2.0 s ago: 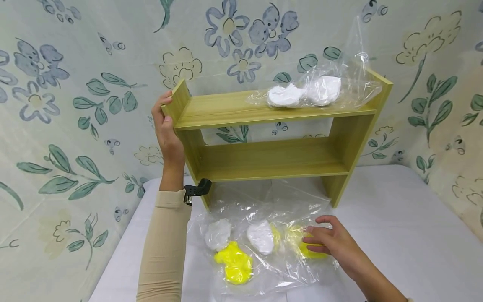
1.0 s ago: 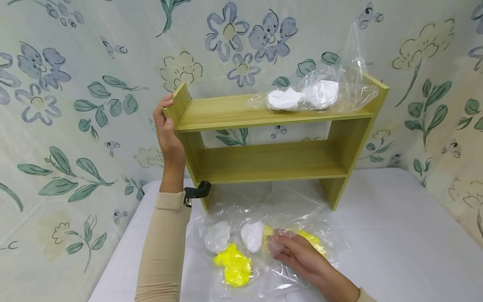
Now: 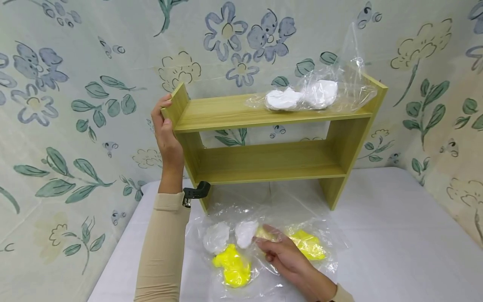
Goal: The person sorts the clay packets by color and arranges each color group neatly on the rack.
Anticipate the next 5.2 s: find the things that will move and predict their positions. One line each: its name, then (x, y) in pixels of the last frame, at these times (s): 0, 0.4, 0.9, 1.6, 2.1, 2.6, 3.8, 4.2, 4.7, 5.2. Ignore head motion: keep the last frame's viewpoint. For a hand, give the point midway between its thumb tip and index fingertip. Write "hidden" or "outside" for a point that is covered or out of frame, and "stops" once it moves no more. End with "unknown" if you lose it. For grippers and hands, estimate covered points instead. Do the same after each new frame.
bagged white clay, oval lump: (246, 234) (247, 234) (265, 232) (268, 225) (267, 222) (273, 215) (284, 204) (286, 196) (285, 178) (294, 151)
right hand: (265, 236) (264, 238) (290, 221) (285, 226) (284, 224) (291, 218) (306, 211) (310, 204) (313, 186) (324, 159)

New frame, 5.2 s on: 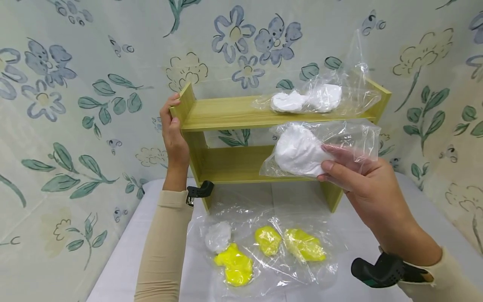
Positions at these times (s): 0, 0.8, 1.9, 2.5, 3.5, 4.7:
bagged white clay, oval lump: (300, 152) (293, 102) (264, 65) (261, 91) (261, 100) (261, 105)
right hand: (329, 160) (327, 112) (287, 70) (275, 84) (289, 96) (306, 105)

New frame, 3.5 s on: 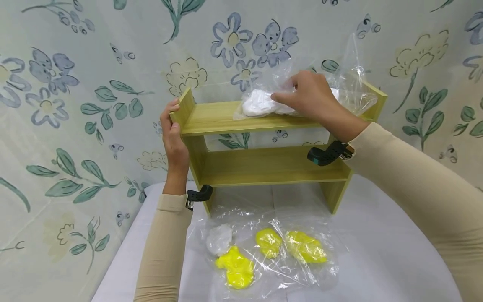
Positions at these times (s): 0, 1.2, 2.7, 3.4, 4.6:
right hand: (286, 99) (302, 107) (259, 192) (252, 210) (242, 227)

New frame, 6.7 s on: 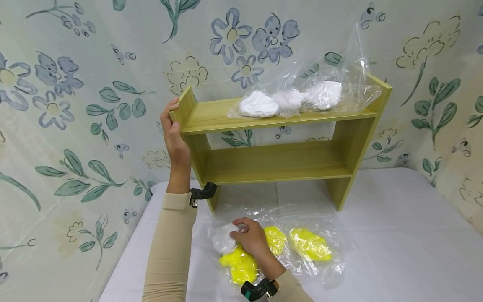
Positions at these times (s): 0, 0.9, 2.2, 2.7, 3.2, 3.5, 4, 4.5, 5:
bagged white clay, round lump: (224, 238) (231, 236) (245, 219) (254, 213) (261, 209) (264, 205) (267, 199) (267, 195) (268, 190)
right hand: (235, 231) (240, 227) (254, 209) (264, 202) (272, 198) (276, 195) (282, 189) (286, 186) (289, 179)

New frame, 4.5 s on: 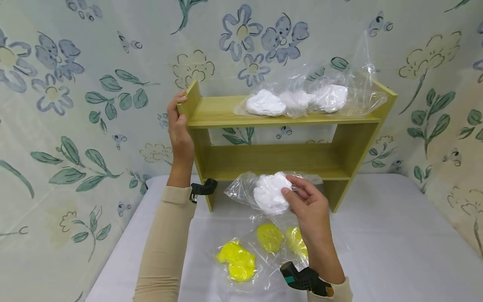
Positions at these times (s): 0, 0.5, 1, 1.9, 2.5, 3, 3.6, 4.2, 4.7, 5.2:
bagged white clay, round lump: (272, 193) (276, 188) (287, 171) (268, 130) (243, 101) (230, 82) (234, 90) (233, 98) (231, 101) (228, 104)
right hand: (289, 185) (294, 178) (306, 161) (289, 116) (261, 82) (245, 66) (243, 75) (243, 82) (242, 88) (238, 91)

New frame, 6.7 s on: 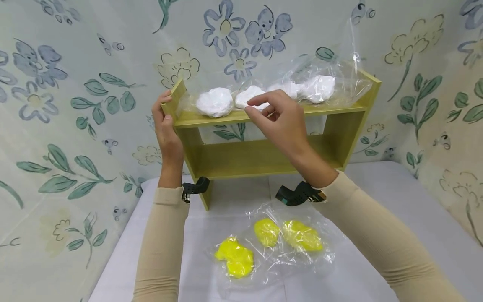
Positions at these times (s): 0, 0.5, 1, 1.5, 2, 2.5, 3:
right hand: (252, 107) (268, 153) (287, 184) (298, 217) (302, 238) (307, 250) (310, 273)

